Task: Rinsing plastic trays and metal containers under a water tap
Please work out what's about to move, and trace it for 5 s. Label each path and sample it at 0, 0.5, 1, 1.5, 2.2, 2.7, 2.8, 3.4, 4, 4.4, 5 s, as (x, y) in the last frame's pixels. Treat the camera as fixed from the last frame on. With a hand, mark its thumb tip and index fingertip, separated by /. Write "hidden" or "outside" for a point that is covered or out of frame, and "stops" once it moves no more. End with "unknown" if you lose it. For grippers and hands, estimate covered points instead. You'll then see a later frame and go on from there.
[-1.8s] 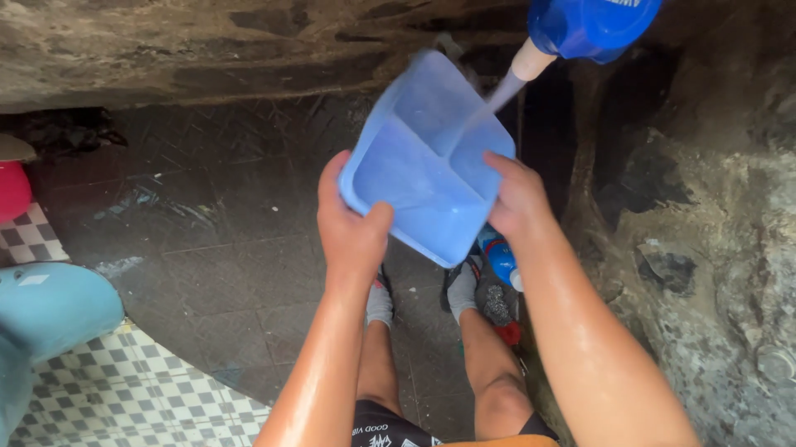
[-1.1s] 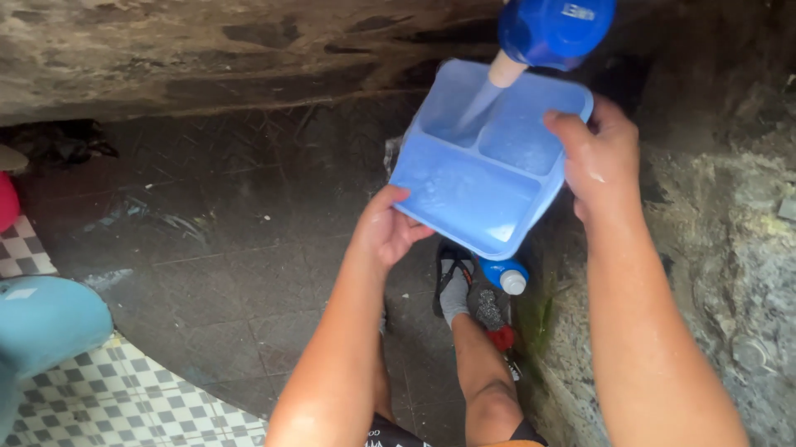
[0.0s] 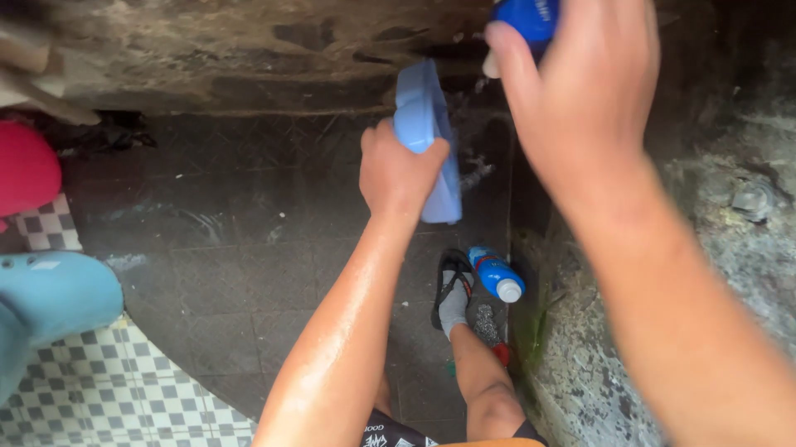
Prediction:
blue divided plastic tray: (429, 139) (421, 156) (376, 196) (320, 215) (343, 219) (423, 203) (404, 205) (139, 250) outside hidden hidden
blue tap knob: (526, 20) (556, 8) (556, 8) hidden hidden hidden hidden hidden hidden hidden hidden
left hand: (440, 142)/(405, 133) (443, 274)/(436, 234) (291, 239)/(282, 219) (238, 266)/(227, 239) (141, 298)/(210, 276) (196, 283)/(203, 276) (201, 282)/(203, 275) (126, 324)/(171, 291) outside unknown
right hand: (501, 41)/(561, 9) (498, 158)/(495, 152) (457, 168)/(449, 166) (407, 176)/(399, 172) (391, 173)/(367, 181) (455, 173)/(463, 183) (440, 172)/(450, 183) (215, 297)/(185, 299) (39, 371)/outside (74, 375)/(31, 350) (18, 407)/(25, 407)

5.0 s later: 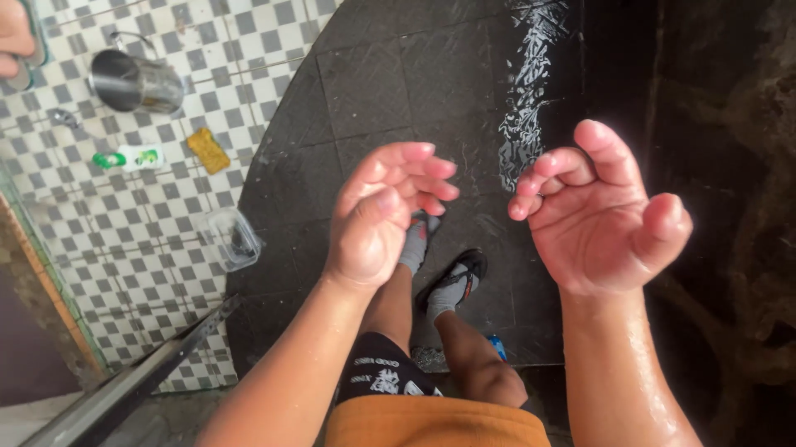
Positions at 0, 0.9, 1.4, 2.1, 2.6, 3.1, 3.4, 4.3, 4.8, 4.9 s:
clear rectangular plastic container: (230, 238) (230, 238) (256, 269) (311, 152) (626, 358) outside outside outside (726, 403) (735, 401)
left hand: (399, 199)/(428, 156) (270, 229)/(268, 230) (288, 252)/(291, 246) (315, 196)/(318, 193) (586, 316)/(612, 270) (746, 421)/(746, 375) (759, 424)/(752, 379) (683, 375)/(661, 353) (733, 381)/(760, 341) (724, 360)/(780, 334)
right hand: (671, 202)/(587, 129) (244, 162)/(254, 170) (243, 176)/(253, 188) (385, 207)/(405, 172) (610, 409)/(630, 399) outside outside outside (659, 404)/(650, 389) (669, 392)/(664, 381)

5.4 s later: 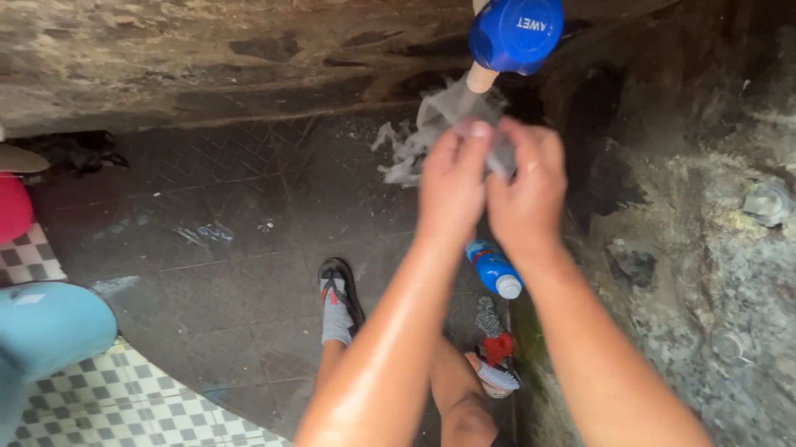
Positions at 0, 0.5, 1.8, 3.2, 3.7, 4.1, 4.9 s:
clear rectangular plastic container: (463, 124) (460, 138) (468, 182) (458, 198) (434, 161) (426, 184) (394, 153)
left hand: (477, 131)/(474, 123) (417, 179)/(429, 174) (459, 113)/(464, 95) (437, 113)/(447, 119) (399, 174)/(378, 154) (374, 200)/(365, 186) (348, 195)/(319, 158)
right hand: (501, 167)/(508, 122) (513, 102)/(494, 123) (467, 123)/(458, 106) (458, 162)/(461, 153) (455, 170)/(476, 142) (490, 152)/(485, 138) (445, 145)/(443, 153)

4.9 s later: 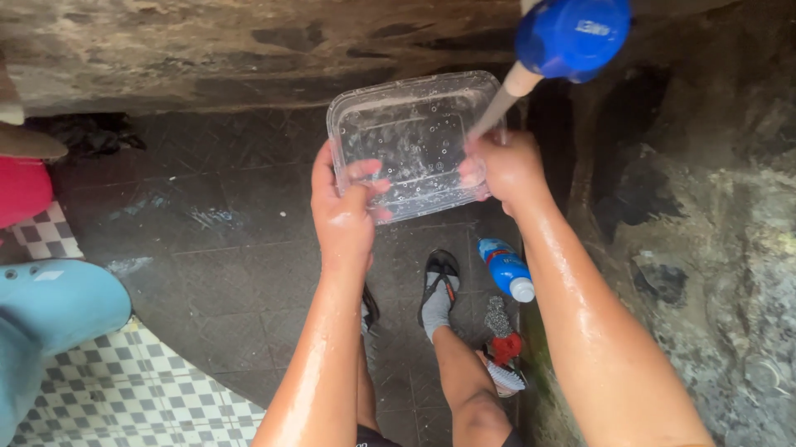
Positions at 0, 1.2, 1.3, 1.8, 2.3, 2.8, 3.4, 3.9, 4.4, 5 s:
clear rectangular plastic container: (417, 145) (424, 156) (410, 130) (424, 125) (412, 164) (52, 319) outside outside hidden hidden
blue tap knob: (572, 34) (572, 34) (572, 34) (565, 11) outside hidden hidden hidden hidden hidden
left hand: (368, 188)/(339, 148) (374, 185)/(379, 167) (373, 184)/(369, 157) (425, 188)/(396, 162) (380, 295)/(325, 247) (65, 348)/(86, 317) outside outside outside outside
right hand: (468, 139)/(466, 147) (493, 137)/(500, 125) (509, 126)/(524, 94) (518, 35)/outside (488, 163)/(482, 170) (139, 312)/(146, 315) outside outside outside outside

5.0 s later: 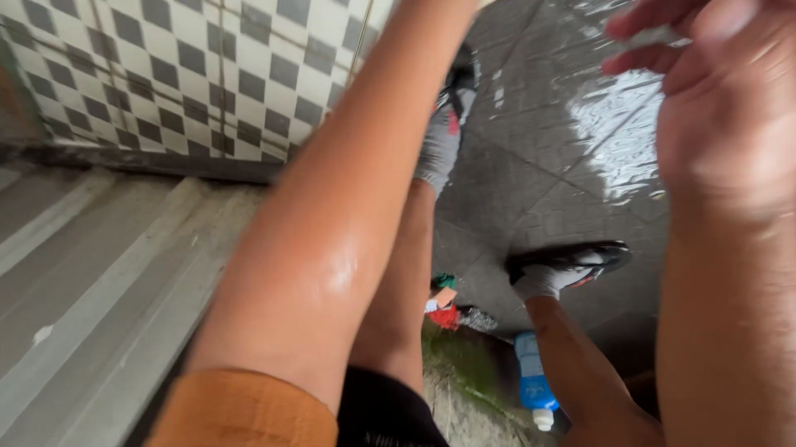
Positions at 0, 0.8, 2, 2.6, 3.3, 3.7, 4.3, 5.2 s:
stainless steel mug with handle: outside outside outside outside outside outside (672, 433) outside
left hand: (482, 17)/outside outside outside outside outside outside outside/(709, 445) (702, 430)/(700, 413)
right hand: (707, 26)/outside (697, 42)/outside unknown

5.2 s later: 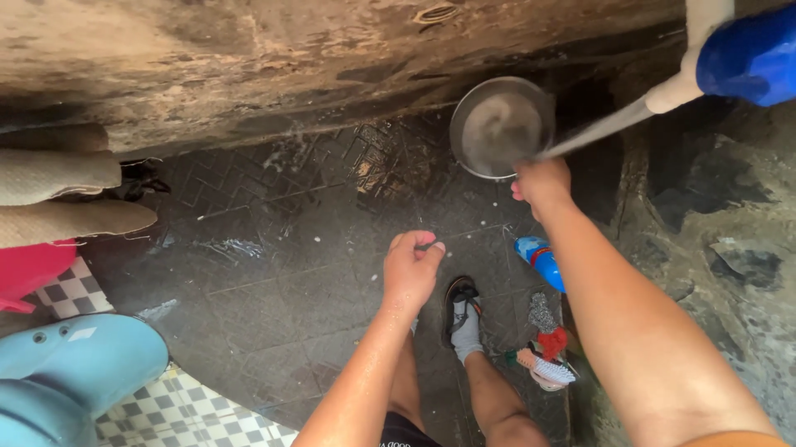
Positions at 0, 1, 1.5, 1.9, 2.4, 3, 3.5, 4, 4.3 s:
stainless steel mug with handle: (502, 128) (549, 233) (517, 174) (506, 175) (506, 189) (563, 160) (555, 144) (495, 142) (481, 161)
left hand: (439, 248)/(432, 242) (461, 269)/(454, 266) (455, 217)/(431, 209) (474, 179)/(458, 140) (477, 142)/(465, 145) (538, 191)/(519, 179) (509, 177)/(484, 110) (535, 181)/(515, 156) (517, 177)/(498, 177)
right hand: (520, 165)/(519, 174) (535, 181)/(560, 179) (551, 194)/(553, 197) (544, 195)/(543, 200) (568, 188)/(563, 194) (630, 175)/(646, 144) (572, 174)/(564, 172) (533, 154)/(533, 176) (509, 137)/(505, 135)

